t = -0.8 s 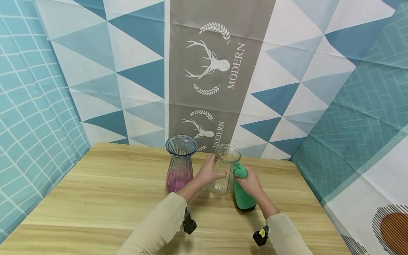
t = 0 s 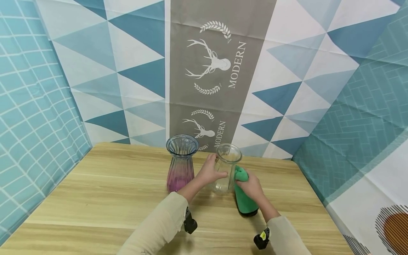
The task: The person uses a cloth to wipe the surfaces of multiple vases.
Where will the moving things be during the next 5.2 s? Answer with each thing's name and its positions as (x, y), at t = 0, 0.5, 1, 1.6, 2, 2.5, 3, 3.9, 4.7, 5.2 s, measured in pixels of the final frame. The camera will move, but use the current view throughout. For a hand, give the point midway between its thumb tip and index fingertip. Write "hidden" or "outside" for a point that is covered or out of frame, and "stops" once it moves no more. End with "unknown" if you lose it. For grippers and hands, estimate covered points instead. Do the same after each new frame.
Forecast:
green cleaning cloth: (244, 193) (243, 184) (244, 187) (245, 192) (245, 191) (245, 182) (246, 187) (247, 193) (246, 182) (247, 188)
right hand: (235, 175) (236, 167) (235, 169) (234, 177) (235, 174) (237, 167) (236, 173) (235, 177) (237, 167) (235, 173)

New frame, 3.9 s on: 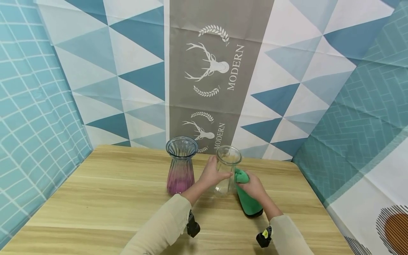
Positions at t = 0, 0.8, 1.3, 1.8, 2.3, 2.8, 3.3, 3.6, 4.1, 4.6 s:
green cleaning cloth: (247, 194) (246, 184) (247, 189) (247, 192) (247, 190) (246, 182) (247, 185) (247, 187) stops
right hand: (235, 178) (236, 169) (234, 174) (235, 175) (235, 173) (236, 167) (235, 171) stops

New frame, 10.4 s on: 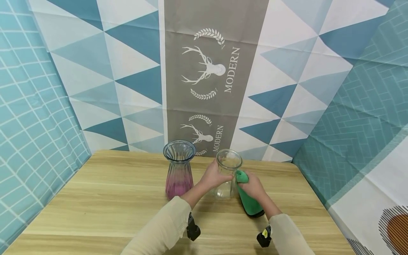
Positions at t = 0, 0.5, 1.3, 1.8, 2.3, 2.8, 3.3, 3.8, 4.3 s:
green cleaning cloth: (248, 194) (247, 185) (247, 192) (248, 195) (247, 188) (247, 188) (247, 193) (247, 185) (247, 187)
right hand: (236, 178) (236, 169) (235, 175) (235, 178) (236, 173) (236, 173) (235, 176) (237, 170) (236, 172)

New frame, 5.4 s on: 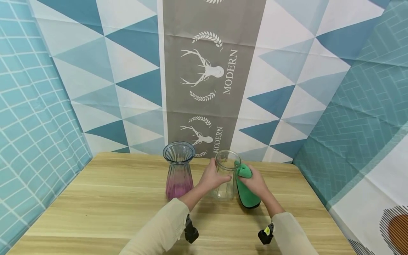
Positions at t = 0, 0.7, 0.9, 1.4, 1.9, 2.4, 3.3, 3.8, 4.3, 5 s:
green cleaning cloth: (247, 187) (247, 193) (248, 194) (248, 191) (246, 186) (247, 193) (247, 188) (246, 189) (248, 195) (246, 185)
right hand: (237, 171) (235, 176) (235, 178) (237, 176) (237, 170) (235, 177) (237, 172) (235, 174) (234, 180) (237, 171)

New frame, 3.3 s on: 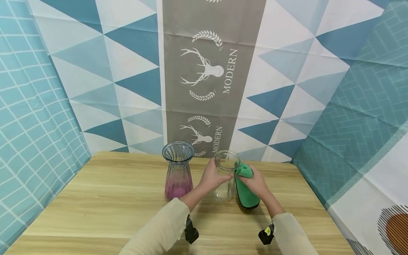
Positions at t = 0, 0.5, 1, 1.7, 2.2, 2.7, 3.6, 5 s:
right hand: (237, 171) (234, 174) (234, 179) (237, 170) (234, 175) (234, 176) (234, 175) (235, 170)

